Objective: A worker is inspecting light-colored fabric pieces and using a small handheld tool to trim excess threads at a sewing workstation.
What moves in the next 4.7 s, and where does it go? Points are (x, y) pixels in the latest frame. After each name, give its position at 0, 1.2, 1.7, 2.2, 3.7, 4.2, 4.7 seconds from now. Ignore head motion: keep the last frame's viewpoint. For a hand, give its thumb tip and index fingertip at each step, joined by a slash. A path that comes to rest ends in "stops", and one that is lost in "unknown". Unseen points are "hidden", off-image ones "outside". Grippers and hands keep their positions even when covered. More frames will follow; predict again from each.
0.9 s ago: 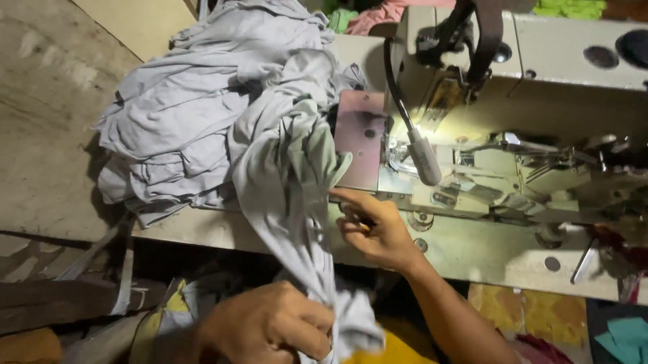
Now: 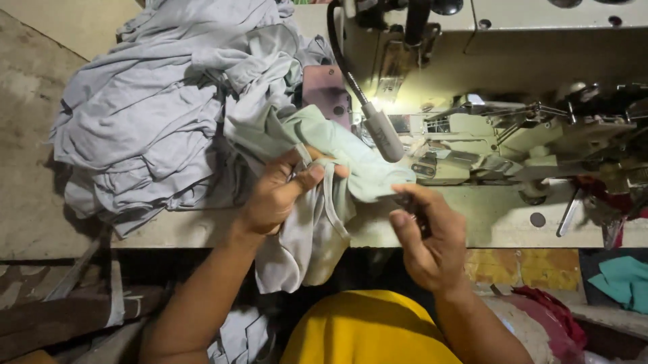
light gray garment: (299, 222) (259, 214) (229, 124) (188, 158) (101, 229) (190, 232) (256, 206)
pale gray-green garment: (324, 147) (320, 158) (355, 166) (355, 166) (253, 148) (309, 152) (315, 151)
small thread snips: (413, 210) (375, 213) (343, 234) (372, 298) hidden (397, 180) (411, 175)
left hand: (326, 165)/(337, 164) (230, 120)/(231, 131) unknown
right hand: (395, 211)/(391, 188) (340, 225)/(337, 179) (336, 226)/(319, 212) (354, 297)/(342, 300) (278, 201)/(275, 155) (383, 171)/(379, 171) (395, 169)/(391, 170)

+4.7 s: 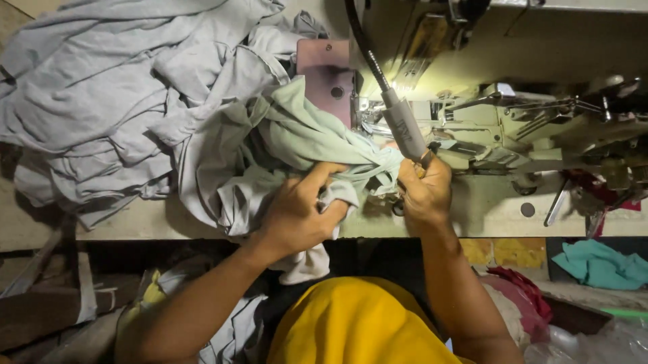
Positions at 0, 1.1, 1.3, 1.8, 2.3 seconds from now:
light gray garment: (248, 197) (293, 218) (293, 218) (118, 274) hidden
small thread snips: (421, 167) (381, 217) (378, 213) (421, 193) (449, 212)
left hand: (341, 205)/(349, 175) (344, 230)/(356, 221) (345, 231)/(355, 224) (221, 305)/(225, 270) unknown
right hand: (399, 158)/(394, 158) (364, 216)/(364, 212) (362, 205)/(362, 204) (417, 189)/(414, 189) (371, 196)/(370, 187)

